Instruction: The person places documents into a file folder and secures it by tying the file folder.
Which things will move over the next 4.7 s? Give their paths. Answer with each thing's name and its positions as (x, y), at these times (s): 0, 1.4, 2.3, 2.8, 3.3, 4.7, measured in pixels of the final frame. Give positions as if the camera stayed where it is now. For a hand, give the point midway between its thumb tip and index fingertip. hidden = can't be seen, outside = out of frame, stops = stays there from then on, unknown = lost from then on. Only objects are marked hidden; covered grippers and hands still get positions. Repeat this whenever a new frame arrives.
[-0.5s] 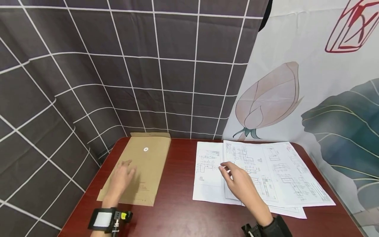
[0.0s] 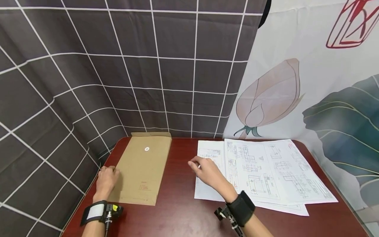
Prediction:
brown kraft file folder: (140, 166) (141, 167) (143, 170) (151, 166) (164, 166) (186, 171)
left hand: (116, 171) (116, 172) (113, 170) (120, 158) (135, 151) (160, 149)
right hand: (191, 165) (165, 177) (164, 182) (172, 186) (193, 169) (238, 174)

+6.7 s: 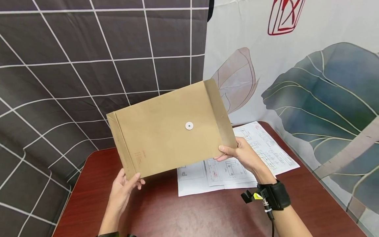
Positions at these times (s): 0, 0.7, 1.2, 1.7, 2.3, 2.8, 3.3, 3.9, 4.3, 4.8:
brown kraft file folder: (168, 132) (162, 141) (166, 147) (168, 147) (164, 150) (163, 152) (157, 153) (151, 168) (148, 171) (148, 174)
left hand: (139, 172) (125, 175) (124, 180) (122, 172) (177, 158) (203, 180) (184, 172) (173, 180) (175, 183) (180, 187)
right hand: (221, 148) (215, 150) (210, 152) (209, 151) (206, 154) (205, 155) (201, 161) (194, 173) (196, 179) (210, 169)

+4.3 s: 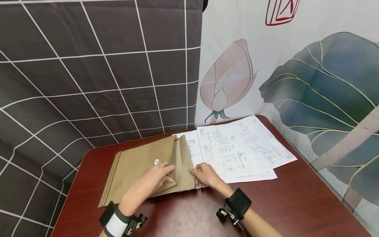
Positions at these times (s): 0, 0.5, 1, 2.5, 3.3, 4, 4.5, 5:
white sheet with technical drawing: (226, 151) (226, 151) (226, 151) (223, 152) (225, 151) (225, 137) (216, 138) (204, 145)
left hand: (173, 181) (178, 184) (180, 184) (205, 155) (210, 154) (211, 142) (204, 147) (182, 138)
right hand: (194, 175) (208, 165) (235, 153) (255, 147) (251, 148) (258, 128) (252, 124) (242, 124)

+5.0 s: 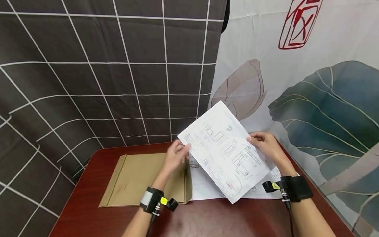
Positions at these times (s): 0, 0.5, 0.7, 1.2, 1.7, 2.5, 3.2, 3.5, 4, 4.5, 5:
white sheet with technical drawing: (225, 150) (222, 158) (221, 162) (213, 156) (203, 149) (218, 152) (223, 152) (225, 155) (225, 158) (224, 167) (226, 167)
left hand: (191, 146) (179, 149) (180, 156) (171, 155) (162, 160) (170, 181) (192, 191) (193, 192) (191, 187) unknown
right hand: (251, 138) (243, 143) (241, 146) (248, 140) (248, 136) (260, 140) (266, 146) (267, 147) (266, 150) stops

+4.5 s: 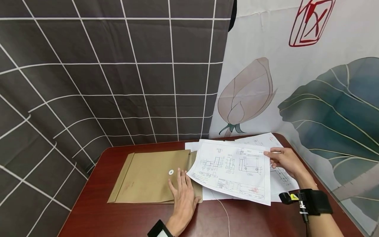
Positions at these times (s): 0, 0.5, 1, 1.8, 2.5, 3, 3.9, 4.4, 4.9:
white sheet with technical drawing: (230, 168) (233, 167) (232, 170) (225, 172) (225, 170) (223, 169) (213, 169) (205, 169) (197, 169)
right hand: (269, 153) (272, 153) (267, 158) (256, 156) (254, 154) (251, 153) (239, 150) (233, 151) (224, 151)

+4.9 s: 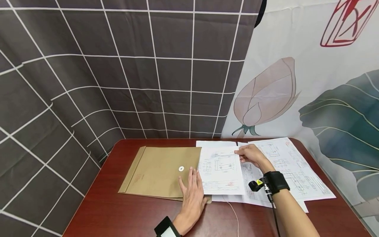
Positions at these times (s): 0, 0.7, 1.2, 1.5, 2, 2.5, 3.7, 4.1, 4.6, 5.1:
right hand: (238, 153) (230, 154) (225, 154) (222, 154) (219, 153) (216, 153) (206, 157) (205, 159) (202, 161) (214, 160)

